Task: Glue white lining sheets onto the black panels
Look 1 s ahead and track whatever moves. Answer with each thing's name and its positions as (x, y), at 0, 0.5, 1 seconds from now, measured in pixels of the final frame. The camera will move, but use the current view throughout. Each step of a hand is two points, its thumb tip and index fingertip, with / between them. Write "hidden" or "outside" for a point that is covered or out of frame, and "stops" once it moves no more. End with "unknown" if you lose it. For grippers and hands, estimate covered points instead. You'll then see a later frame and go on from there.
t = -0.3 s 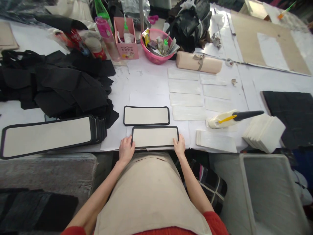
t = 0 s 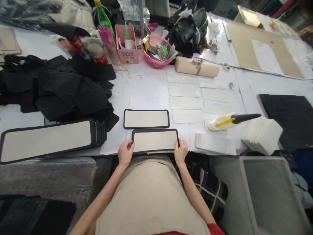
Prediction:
black panel with white lining: (155, 141) (147, 118) (147, 118)
left hand: (134, 143)/(133, 142) (126, 119)/(123, 118) (146, 133)/(147, 131)
right hand: (177, 141)/(177, 137) (169, 119)/(169, 116) (202, 119)/(200, 119)

